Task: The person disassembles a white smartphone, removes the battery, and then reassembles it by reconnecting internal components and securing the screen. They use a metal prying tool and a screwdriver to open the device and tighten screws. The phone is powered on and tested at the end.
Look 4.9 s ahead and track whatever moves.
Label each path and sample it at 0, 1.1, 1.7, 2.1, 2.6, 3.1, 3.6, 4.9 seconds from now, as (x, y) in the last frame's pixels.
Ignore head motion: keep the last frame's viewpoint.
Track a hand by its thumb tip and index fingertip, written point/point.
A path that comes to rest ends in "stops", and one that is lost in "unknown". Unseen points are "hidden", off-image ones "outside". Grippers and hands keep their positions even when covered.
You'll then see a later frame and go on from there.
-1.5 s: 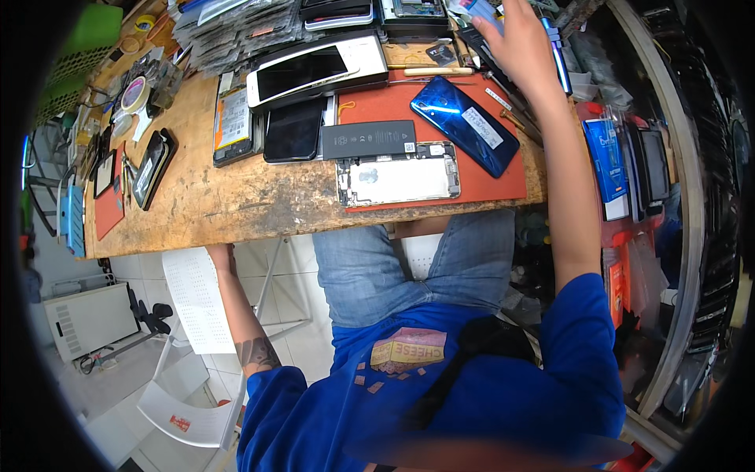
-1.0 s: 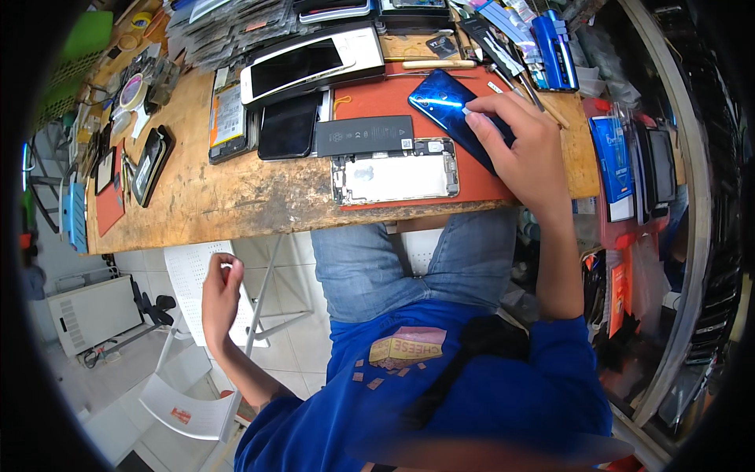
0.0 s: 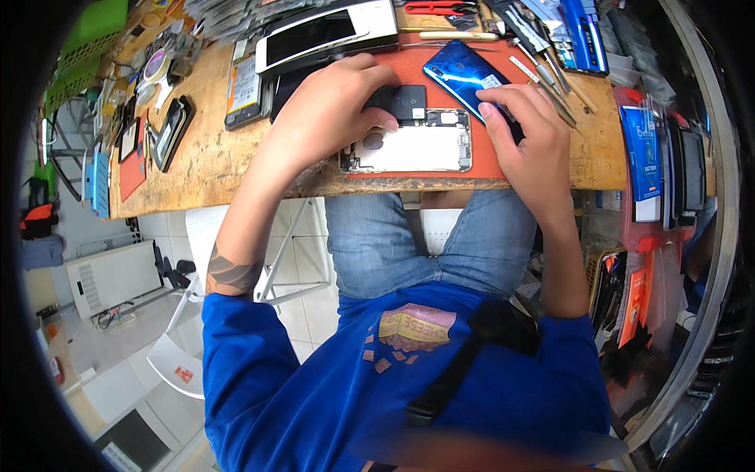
black phone battery: (389, 104) (370, 125) (350, 167) (351, 166) (350, 134) (397, 148) (410, 154) (414, 159)
left hand: (383, 115)/(393, 80) (412, 153)/(359, 94) (400, 171)/(380, 140) (392, 163)/(381, 141) (373, 145)/(366, 118) (357, 141)/(346, 112) (380, 152)/(366, 122) (394, 182)/(396, 142)
right hand: (486, 110)/(488, 99) (431, 145)/(430, 131) (424, 164)/(436, 157) (419, 164)/(428, 152) (418, 156)/(422, 128) (448, 143)/(452, 128) (468, 148)/(468, 128) (453, 157)/(456, 132)

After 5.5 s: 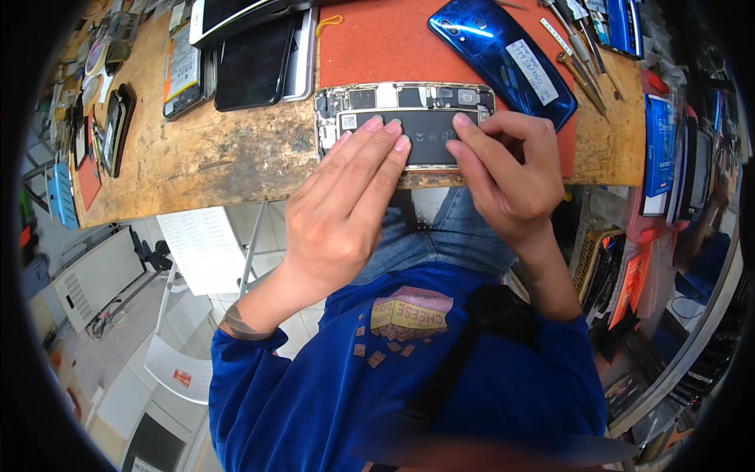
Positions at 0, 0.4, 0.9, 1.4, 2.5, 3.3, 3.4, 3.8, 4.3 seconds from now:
black phone battery: (409, 136) (408, 137) (411, 136) (414, 137) (414, 128) (417, 134) (427, 133) stops
open smartphone body: (405, 125) (405, 122) (396, 119) (395, 114) (398, 125) (403, 133) (416, 129) (425, 121) (428, 125)
white phone screen assembly: (250, 7) (250, 7) (250, 7) (250, 7) (250, 7) (250, 7) outside outside outside
left hand: (378, 182)/(399, 138) (379, 179)/(397, 139) (391, 176)/(402, 147) (392, 179)/(400, 150) (388, 172)/(405, 136) (216, 41)/(207, 31) (221, 35)/(209, 32) outside (256, 2)/outside
right hand: (452, 145)/(459, 118) (441, 151)/(448, 117) (444, 136)/(439, 109) (443, 131)/(440, 110) (440, 129)/(446, 93) (428, 168)/(453, 82) (431, 167)/(467, 93) (421, 155)/(473, 91) (432, 175)/(470, 104)

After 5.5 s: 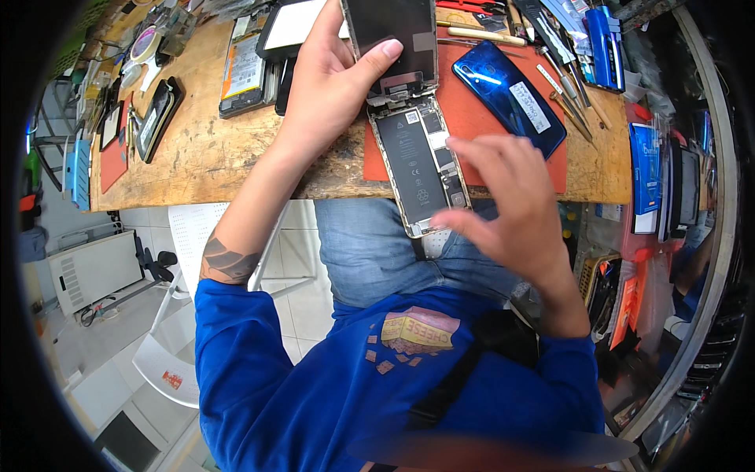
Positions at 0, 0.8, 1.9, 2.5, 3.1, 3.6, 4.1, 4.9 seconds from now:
white phone screen assembly: (393, 29) (396, 48) (412, 101) (441, 70) (401, 64) (398, 67) (411, 83) (407, 96)
left hand: (398, 41)/outside (390, 76)/(382, 51) (415, 125)/(427, 86) (419, 104)/(437, 77) (408, 102)/(411, 85) (403, 106)/(405, 92) (404, 106)/(421, 84) (401, 111)/(420, 94)
right hand: (435, 222)/(458, 143) (446, 136)/(441, 113) (443, 155)/(451, 117) (458, 142)/(457, 111) (441, 153)/(445, 121) (442, 148)/(446, 110) (432, 157)/(443, 119) (429, 161)/(441, 127)

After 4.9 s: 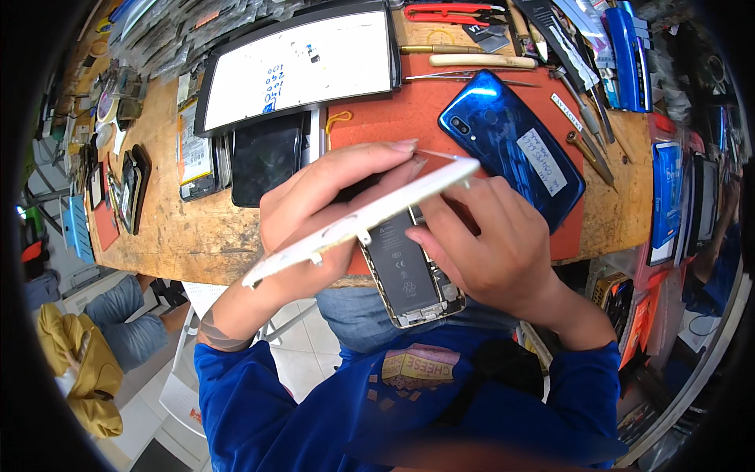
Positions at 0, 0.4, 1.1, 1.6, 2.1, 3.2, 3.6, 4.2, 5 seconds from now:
white phone screen assembly: (369, 210) (368, 202) (372, 203) (365, 197) (375, 198) (372, 213) (377, 228) (337, 201) (349, 280)
left hand: (374, 196)/(399, 159) (395, 197)/(409, 157) (388, 200)/(410, 162) (380, 198)/(384, 142) (382, 195)/(385, 141) (406, 182)/(397, 145) (405, 185)/(397, 142) (370, 197)/(378, 152) (398, 208)/(396, 169)
right hand: (418, 231)/(431, 191) (425, 221)/(430, 187) (437, 211)/(431, 183) (440, 220)/(430, 191) (437, 218)/(431, 189) (430, 229)/(425, 184) (423, 241)/(425, 192) (431, 230)/(430, 189) (432, 218)/(437, 207)

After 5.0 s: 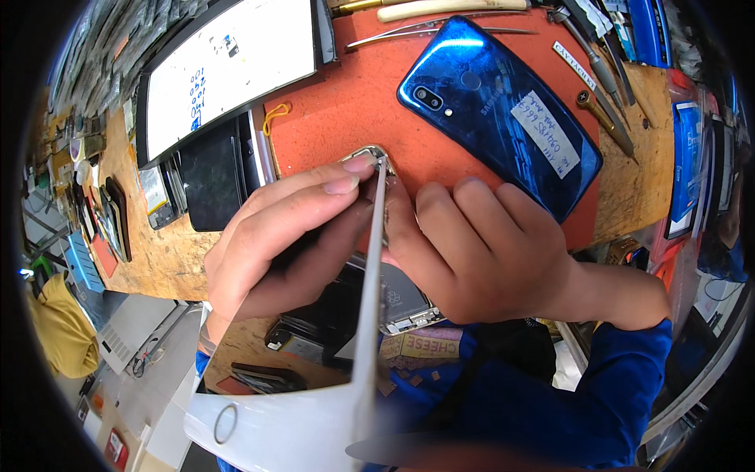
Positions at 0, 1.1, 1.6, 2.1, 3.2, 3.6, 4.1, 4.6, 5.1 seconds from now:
white phone screen assembly: (313, 319) (260, 259) (297, 297) (259, 284) (215, 249) (219, 253) (303, 316) (314, 322) (314, 322)
left hand: (367, 215)/(344, 183) (329, 213)/(321, 160) (345, 196)/(314, 164) (307, 217)/(302, 175) (296, 222)/(293, 161) (300, 222)/(300, 166) (362, 226)/(329, 189) (372, 233)/(338, 196) (369, 240)/(340, 201)
right hand: (411, 220)/(418, 204) (383, 240)/(397, 193) (384, 242)/(386, 185) (390, 239)/(382, 188) (409, 217)/(397, 199) (413, 221)/(402, 209) (408, 234)/(392, 190) (411, 234)/(387, 189) (406, 231)/(388, 183)

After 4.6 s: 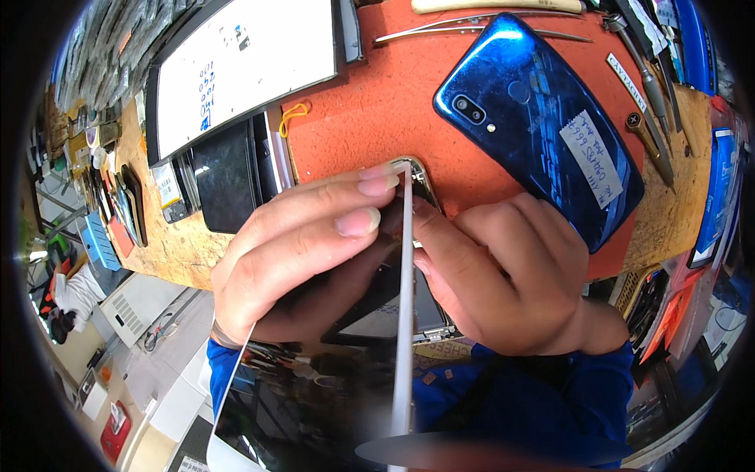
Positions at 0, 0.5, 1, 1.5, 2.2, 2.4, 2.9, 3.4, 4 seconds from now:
white phone screen assembly: (330, 342) (330, 342) (305, 314) (308, 315) (320, 327) (321, 328) (317, 327) (310, 327) (291, 317)
left hand: (397, 247)/(363, 217) (393, 253)/(365, 223) (364, 229)/(327, 206) (366, 224)/(322, 204) (379, 237)/(339, 207) (380, 242)/(344, 212) (376, 236)/(340, 211) (373, 236)/(340, 209) (359, 225)/(321, 194)
right hand: (437, 246)/(417, 202) (433, 243)/(418, 196) (421, 249)/(416, 207) (423, 246)/(417, 203) (428, 247)/(411, 204) (432, 245)/(410, 201) (433, 240)/(412, 196) (426, 234)/(415, 198) (433, 239)/(420, 205)

